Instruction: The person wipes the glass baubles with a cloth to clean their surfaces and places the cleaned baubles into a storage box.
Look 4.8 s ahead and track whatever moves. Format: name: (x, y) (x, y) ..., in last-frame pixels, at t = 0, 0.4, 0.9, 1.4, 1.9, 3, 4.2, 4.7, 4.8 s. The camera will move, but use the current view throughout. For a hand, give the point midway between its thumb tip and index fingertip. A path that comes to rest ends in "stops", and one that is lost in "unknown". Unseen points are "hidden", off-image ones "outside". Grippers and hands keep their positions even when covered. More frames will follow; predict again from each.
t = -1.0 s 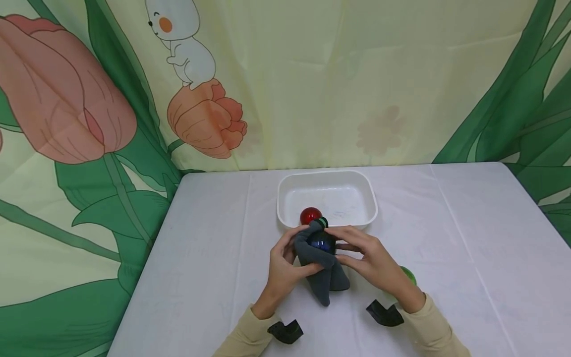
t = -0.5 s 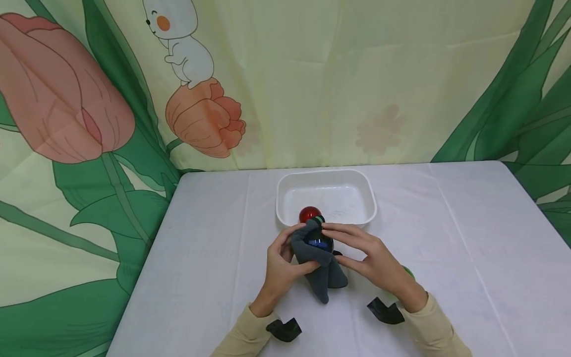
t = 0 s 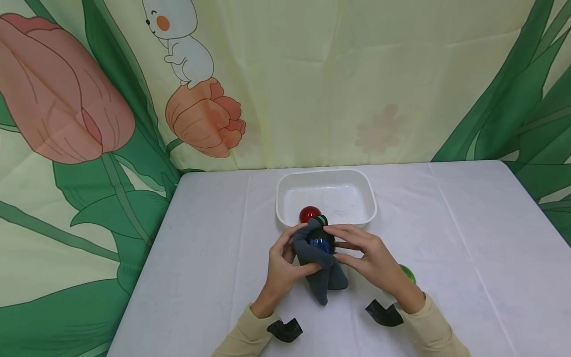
blue glass bauble: (321, 243) (321, 243) (320, 242) (319, 240) (320, 240) (321, 242) (328, 223) (329, 215) (329, 213)
right hand: (333, 246) (333, 246) (332, 246) (332, 245) (331, 247) (328, 248) (334, 226) (334, 216) (333, 214)

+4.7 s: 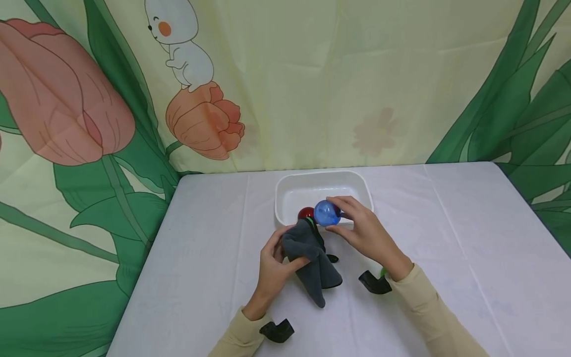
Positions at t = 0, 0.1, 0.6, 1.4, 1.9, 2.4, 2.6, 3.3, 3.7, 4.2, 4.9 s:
green glass bauble: (383, 275) (383, 275) (383, 275) (383, 275) (383, 275) (383, 275) (383, 275) (383, 275) (383, 275) (383, 275) (403, 280)
right hand: (331, 216) (331, 214) (332, 206) (332, 210) (331, 211) (337, 206) (341, 204) (356, 229) (370, 247) (385, 269) (390, 283)

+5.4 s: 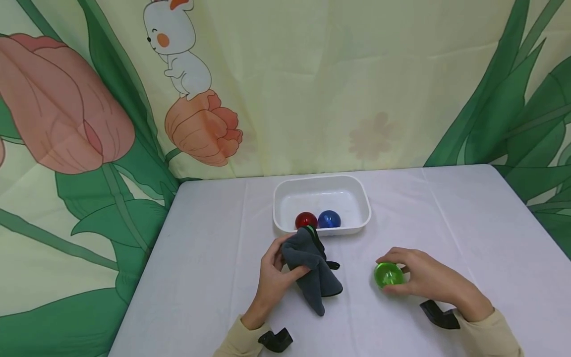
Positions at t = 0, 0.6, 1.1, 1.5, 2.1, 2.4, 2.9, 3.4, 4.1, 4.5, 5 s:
green glass bauble: (389, 277) (362, 251) (342, 239) (335, 235) (327, 234) (325, 236) (321, 240) (316, 239) (313, 237) stops
left hand: (305, 249) (306, 245) (310, 243) (314, 242) (318, 242) (319, 243) (320, 244) (316, 244) (312, 242) stops
right hand: (383, 279) (359, 254) (343, 243) (334, 236) (328, 235) (326, 236) (322, 239) (322, 236) (327, 246) (325, 242) (323, 238)

